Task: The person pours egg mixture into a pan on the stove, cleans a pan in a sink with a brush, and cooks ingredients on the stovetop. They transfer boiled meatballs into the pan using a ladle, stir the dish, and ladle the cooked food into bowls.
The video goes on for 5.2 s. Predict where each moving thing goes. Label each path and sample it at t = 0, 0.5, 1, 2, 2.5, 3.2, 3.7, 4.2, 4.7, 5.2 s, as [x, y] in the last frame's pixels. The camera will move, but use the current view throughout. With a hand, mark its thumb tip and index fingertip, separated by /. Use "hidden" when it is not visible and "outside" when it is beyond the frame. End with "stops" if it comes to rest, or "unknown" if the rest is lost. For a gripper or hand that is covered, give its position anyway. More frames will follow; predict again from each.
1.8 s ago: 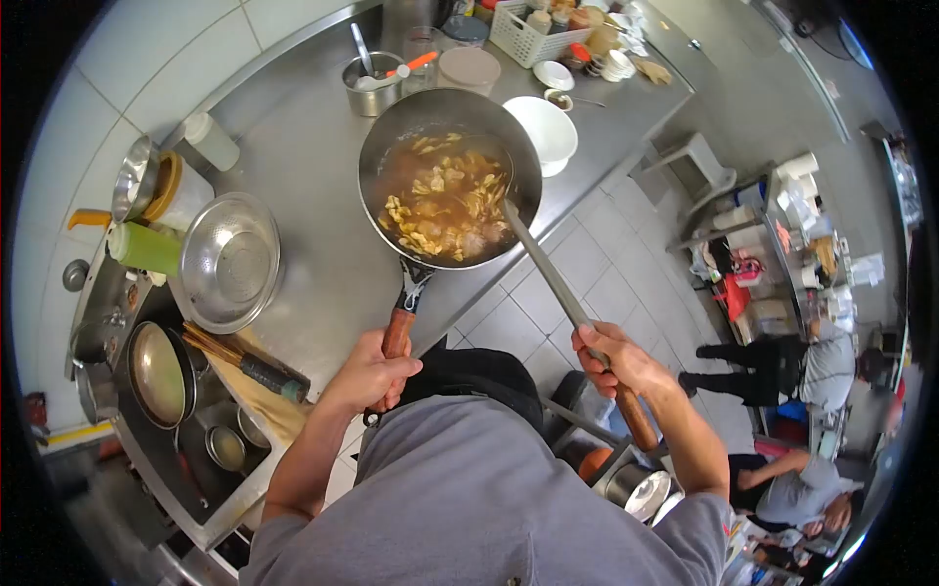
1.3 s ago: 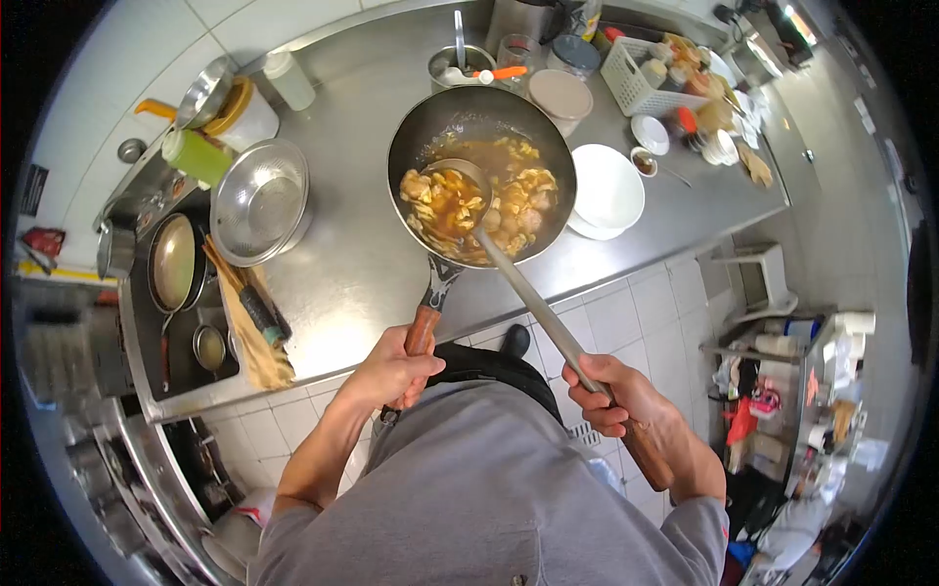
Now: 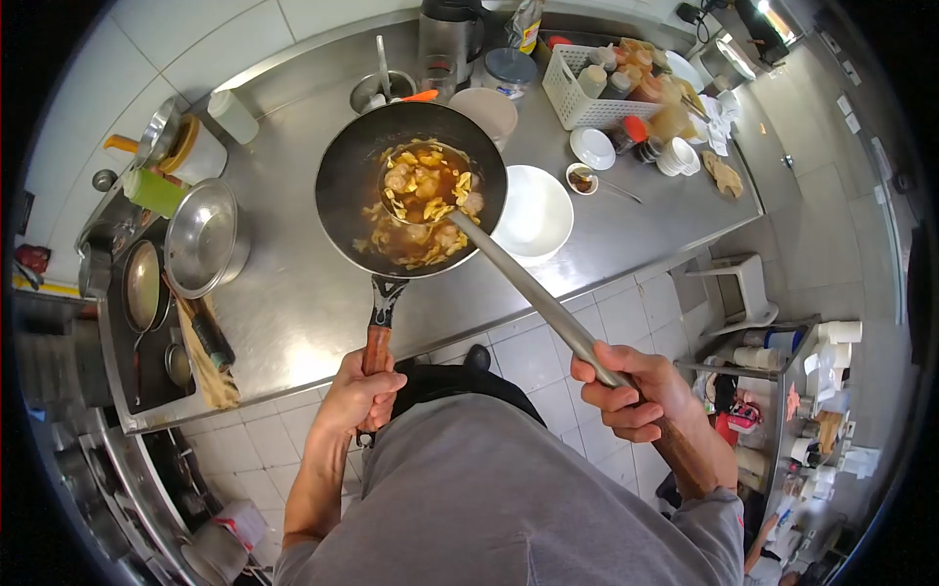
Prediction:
black wok with wooden handle: [411, 189] [401, 187] [387, 199] [365, 209] [367, 220] [394, 206] [390, 197] [386, 201] [381, 206] [377, 208]
long metal ladle with wooden handle: [525, 284] [610, 275] [576, 303] [515, 279] [465, 324] [494, 307] [587, 306] [586, 315] [581, 311] [526, 296]
left hand: [404, 378]/[384, 371] [402, 366]/[384, 364] [383, 378]/[365, 376] [340, 383]/[322, 379] [351, 393]/[334, 389] [367, 388]/[346, 380] [367, 376]/[350, 369] unknown
right hand: [606, 335]/[593, 378] [674, 334]/[663, 369] [585, 365]/[596, 377] [556, 340]/[569, 355] [542, 370]/[540, 402] [582, 379]/[568, 417] [640, 373]/[623, 403] [587, 376]/[586, 392] [576, 383]/[587, 393] [551, 385]/[556, 400]

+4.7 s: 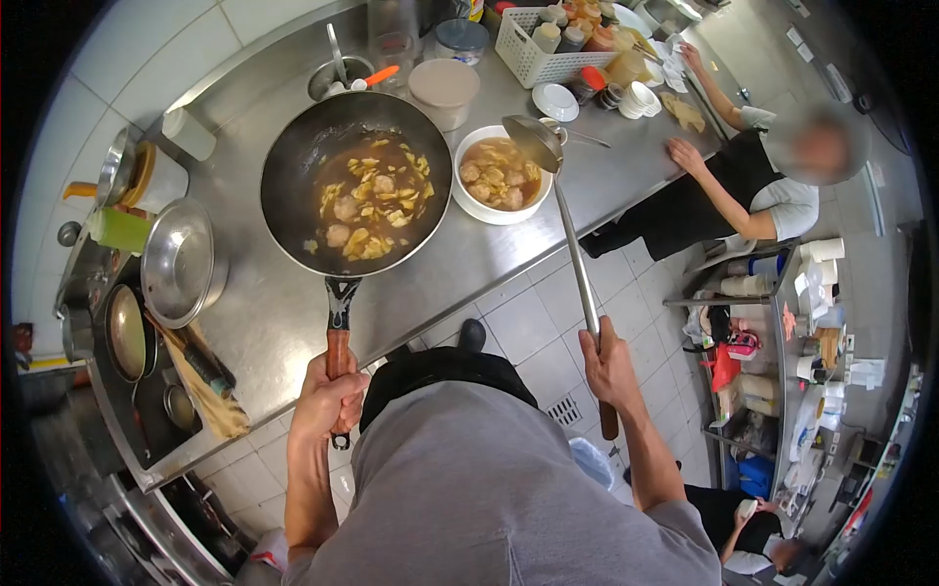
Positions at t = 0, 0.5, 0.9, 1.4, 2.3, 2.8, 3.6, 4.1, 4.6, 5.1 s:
black wok with wooden handle: [357, 185] [353, 187] [343, 193] [340, 194] [356, 176] [356, 180] [341, 190] [340, 201] [355, 175] [356, 173]
long metal ladle with wooden handle: [575, 256] [520, 249] [447, 282] [434, 310] [576, 258] [582, 257] [492, 286] [442, 319] [547, 235] [579, 253]
right hand: [585, 329]/[596, 338] [564, 332]/[571, 347] [506, 338]/[515, 360] [512, 347]/[516, 382] [593, 314]/[592, 334] [592, 330]/[603, 342] [549, 351]/[563, 368] [522, 359]/[519, 392] [630, 323]/[613, 357] [593, 314]/[590, 335]

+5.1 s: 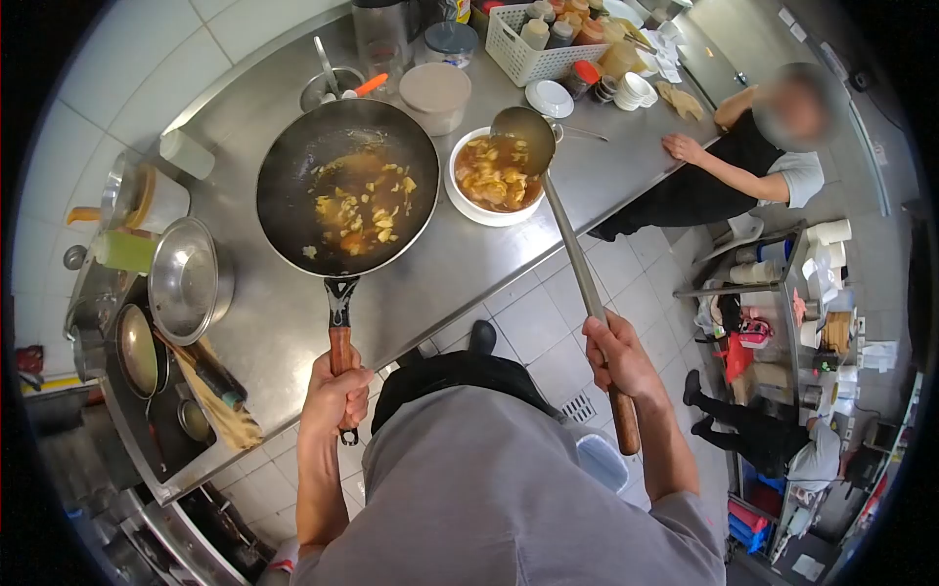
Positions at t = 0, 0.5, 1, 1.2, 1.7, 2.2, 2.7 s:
black wok with wooden handle: [348, 188] [342, 194] [339, 195] [342, 195] [345, 195] [330, 228] [180, 398]
long metal ladle with wooden handle: [575, 253] [561, 277] [573, 268] [586, 247] [588, 234] [472, 243] [260, 361]
left hand: [369, 368]/[352, 368] [368, 371]/[350, 372] [365, 375]/[346, 375] [365, 376]/[346, 374] [370, 381]/[352, 379] [396, 427]/[374, 429] [294, 529]/[285, 535]
right hand: [592, 315]/[591, 336] [581, 351]/[591, 368] [585, 346]/[594, 364] [596, 330]/[602, 349] [595, 317]/[596, 336] [522, 347]/[535, 347] [331, 406]/[352, 394]

